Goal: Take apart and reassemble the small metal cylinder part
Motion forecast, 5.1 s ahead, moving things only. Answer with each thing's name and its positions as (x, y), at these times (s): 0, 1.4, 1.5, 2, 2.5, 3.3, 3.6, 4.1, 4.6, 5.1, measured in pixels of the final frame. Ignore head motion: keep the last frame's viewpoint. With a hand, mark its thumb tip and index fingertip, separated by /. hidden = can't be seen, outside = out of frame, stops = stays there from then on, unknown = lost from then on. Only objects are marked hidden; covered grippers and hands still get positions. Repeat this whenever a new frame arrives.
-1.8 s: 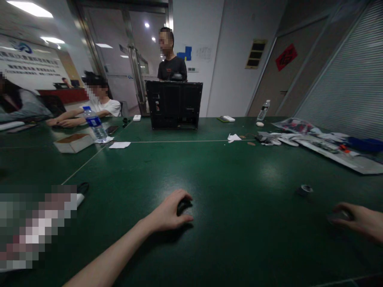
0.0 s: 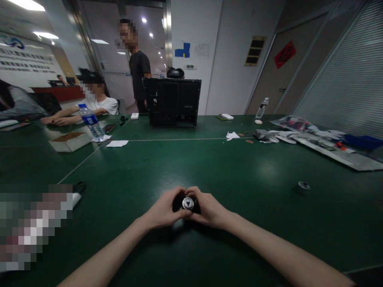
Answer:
left hand: (190, 212)/(191, 197) (187, 196)/(190, 196) (186, 196)/(190, 196) (186, 203)/(184, 200) (185, 203)/(185, 201) (186, 205)/(187, 199) (187, 205)/(184, 202) (187, 203)/(187, 200) (186, 201)/(187, 201) (188, 202)/(184, 203)

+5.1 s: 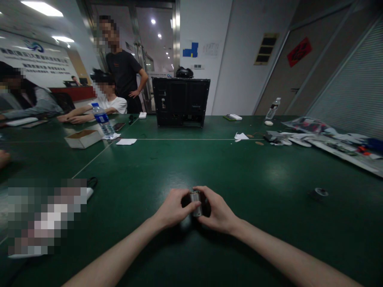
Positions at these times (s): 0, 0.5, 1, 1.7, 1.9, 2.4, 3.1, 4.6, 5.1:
left hand: (200, 203)/(196, 203) (195, 198)/(195, 200) (199, 204)/(193, 201) (198, 203)/(198, 206) (197, 201)/(199, 205) (197, 196)/(193, 205) (197, 193)/(197, 207) (193, 195)/(198, 200) (196, 197)/(197, 203)
right hand: (201, 216)/(193, 191) (199, 217)/(190, 189) (197, 218)/(195, 193) (194, 227)/(195, 196) (193, 225)/(194, 195) (193, 218)/(194, 191) (194, 218)/(195, 192) (198, 217)/(194, 190) (199, 217)/(195, 191)

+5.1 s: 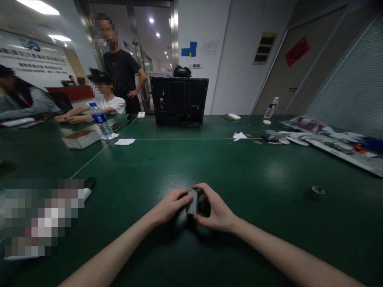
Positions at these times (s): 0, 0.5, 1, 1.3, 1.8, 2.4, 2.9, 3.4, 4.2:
left hand: (193, 196)/(195, 202) (192, 195)/(195, 201) (190, 187)/(193, 209) (192, 192)/(193, 207) (195, 205)/(196, 196) (191, 204)/(197, 196) (193, 205)/(195, 196) (197, 210)/(197, 201) (194, 208)/(192, 199)
right hand: (196, 217)/(192, 190) (195, 216)/(191, 188) (194, 209)/(191, 195) (193, 216)/(192, 192) (202, 208)/(194, 187) (202, 205)/(192, 195) (201, 206)/(191, 193) (197, 199)/(196, 198) (201, 205)/(198, 204)

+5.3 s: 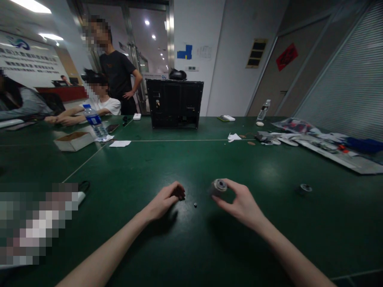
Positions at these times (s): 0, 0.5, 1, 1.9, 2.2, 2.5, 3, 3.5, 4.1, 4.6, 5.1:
silver metal cylinder: (218, 188) (282, 202) (348, 217) stops
tiny metal insert: (195, 205) (195, 205) (195, 205) (192, 196) (190, 195) (189, 197) (189, 197) (189, 198) (190, 198) (190, 195) (190, 200)
left hand: (178, 200)/(185, 194) (181, 199)/(186, 197) (180, 199)/(186, 197) (184, 202)/(188, 199) (188, 201)/(190, 198) (188, 201)/(191, 199) (188, 201)/(190, 200) (188, 202)/(190, 201) (186, 200)/(189, 200) (189, 197)/(192, 198) (191, 201)/(194, 203)

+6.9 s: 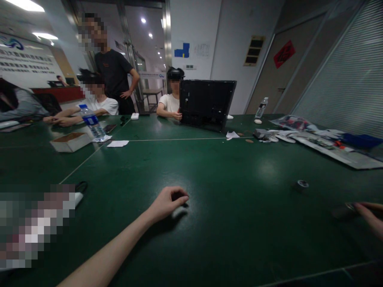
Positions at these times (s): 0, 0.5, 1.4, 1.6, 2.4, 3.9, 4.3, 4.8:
short black cylindrical part: (302, 186) (302, 186) (197, 193) (188, 201) stops
left hand: (189, 199)/(189, 200) (188, 199)/(189, 200) (186, 196)/(187, 197) (185, 192)/(187, 197) (189, 205)/(190, 198) (188, 197)/(188, 200) (189, 201)/(191, 194) (188, 199)/(194, 192)

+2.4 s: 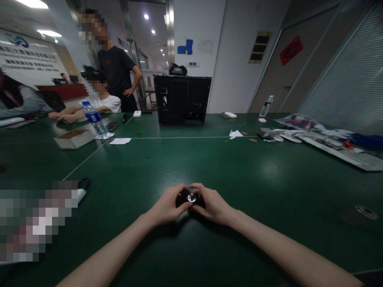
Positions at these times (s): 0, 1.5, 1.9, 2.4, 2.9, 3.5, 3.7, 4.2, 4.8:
left hand: (192, 204)/(193, 197) (191, 197)/(191, 199) stops

